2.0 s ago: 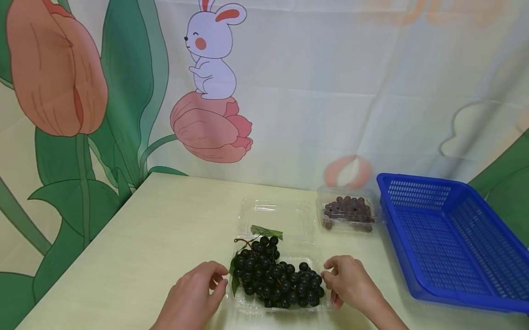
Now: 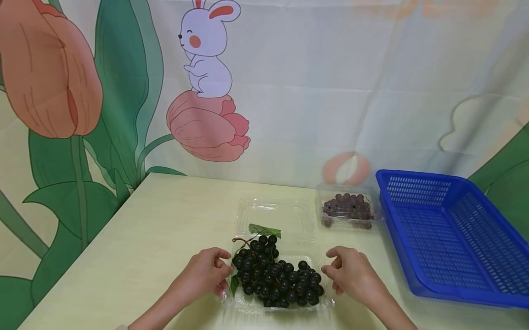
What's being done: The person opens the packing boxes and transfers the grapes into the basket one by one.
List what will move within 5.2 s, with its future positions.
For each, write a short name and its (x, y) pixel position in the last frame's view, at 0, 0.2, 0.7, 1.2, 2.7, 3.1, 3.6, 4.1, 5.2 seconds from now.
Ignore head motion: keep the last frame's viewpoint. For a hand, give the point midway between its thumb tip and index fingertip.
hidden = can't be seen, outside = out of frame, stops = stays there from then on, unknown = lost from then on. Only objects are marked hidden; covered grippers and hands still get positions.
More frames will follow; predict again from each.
right hand: (311, 252) (311, 246) (306, 239) (294, 233) (240, 225) (235, 225) (233, 230) (232, 230) (234, 235)

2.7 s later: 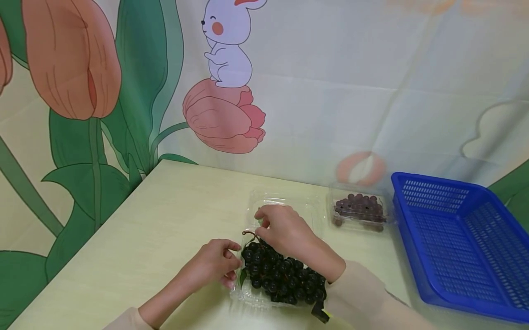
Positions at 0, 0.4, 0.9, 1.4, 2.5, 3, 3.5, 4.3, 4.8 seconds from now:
bunch of black grapes with green leaves: (279, 271) (279, 271) (279, 271) (279, 271) (280, 272) (280, 272) (281, 271) (285, 269) (292, 261)
right hand: (252, 219) (246, 218) (243, 223) (242, 223) (244, 228) (245, 225) (248, 226) (259, 219) (271, 213)

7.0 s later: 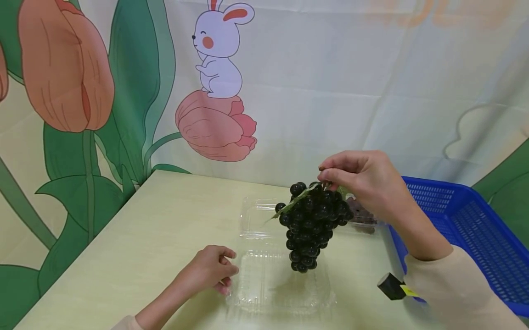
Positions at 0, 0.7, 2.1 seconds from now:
bunch of black grapes with green leaves: (312, 223) (328, 206) (389, 191)
right hand: (309, 174) (327, 155) (389, 135)

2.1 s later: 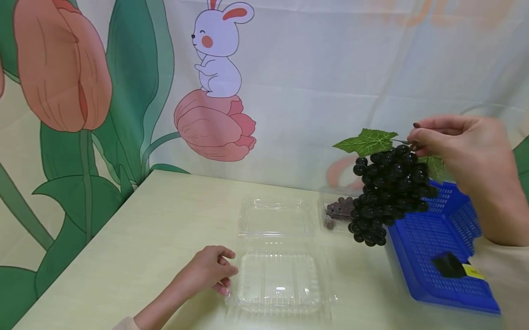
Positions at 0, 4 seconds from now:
bunch of black grapes with green leaves: (388, 191) (464, 254)
right hand: (389, 134) (461, 208)

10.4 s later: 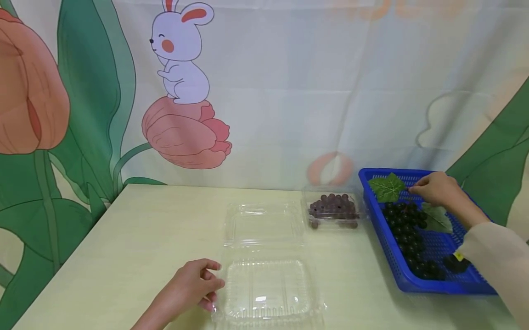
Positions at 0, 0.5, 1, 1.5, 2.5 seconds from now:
right hand: (389, 187) (387, 195) (381, 204) (377, 216) (373, 243)

